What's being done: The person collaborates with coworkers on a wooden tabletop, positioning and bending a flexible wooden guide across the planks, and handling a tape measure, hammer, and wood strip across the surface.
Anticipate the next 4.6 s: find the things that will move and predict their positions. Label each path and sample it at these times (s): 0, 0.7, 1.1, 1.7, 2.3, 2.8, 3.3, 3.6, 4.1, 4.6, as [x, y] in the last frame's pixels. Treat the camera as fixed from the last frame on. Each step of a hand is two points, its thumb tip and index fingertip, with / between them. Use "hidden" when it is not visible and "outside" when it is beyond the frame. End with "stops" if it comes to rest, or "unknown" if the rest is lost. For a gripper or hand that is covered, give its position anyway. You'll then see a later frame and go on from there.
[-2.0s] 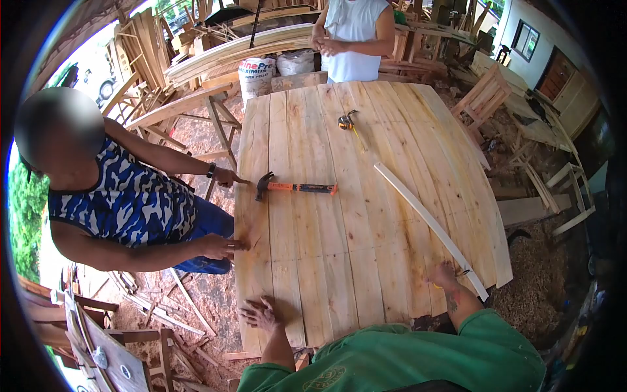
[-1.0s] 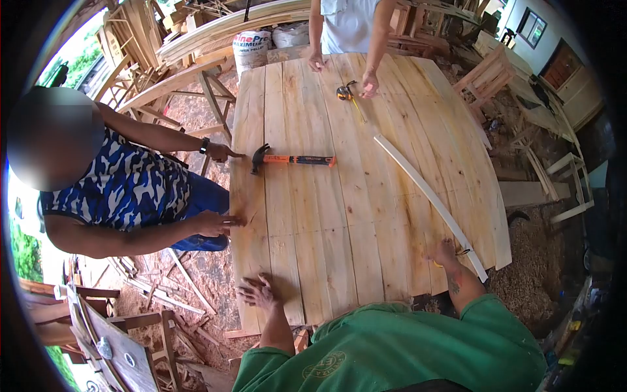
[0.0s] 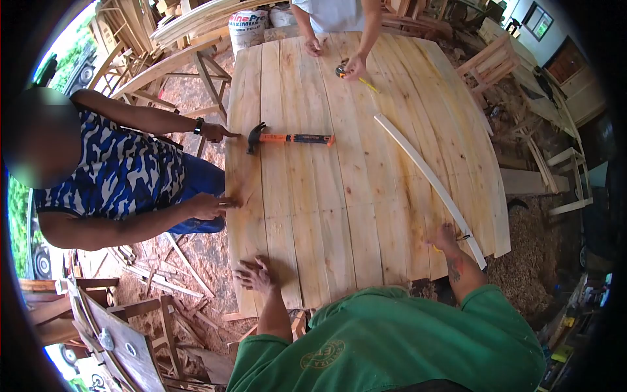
yellow tape measure with black strap: [440, 245] [439, 244] [439, 246] [431, 246] [422, 246] [429, 229] stops
right hand: [425, 241]/[446, 219] [425, 241]/[447, 219] [425, 241]/[447, 220] [426, 241]/[447, 220] [416, 245]/[429, 229] [417, 228]/[436, 211] stops

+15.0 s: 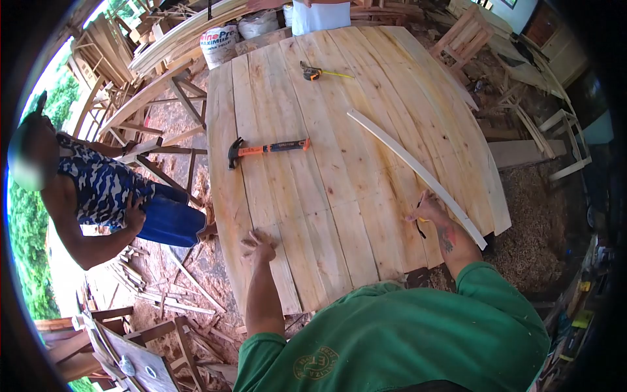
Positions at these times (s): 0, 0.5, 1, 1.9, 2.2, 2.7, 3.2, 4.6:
long pale wood strip: [424, 172] [424, 172] [424, 172] [424, 174] [422, 175] [416, 178] [400, 199] [405, 206]
left hand: [273, 243]/[250, 230] [283, 261]/[266, 253] [299, 275]/[281, 267] unknown
right hand: [409, 218]/[425, 193] [409, 217]/[424, 195] [409, 215]/[427, 200] [442, 199]/[450, 190] [441, 202]/[447, 195] [435, 208]/[444, 202] [407, 228]/[415, 221] [412, 231]/[418, 226]

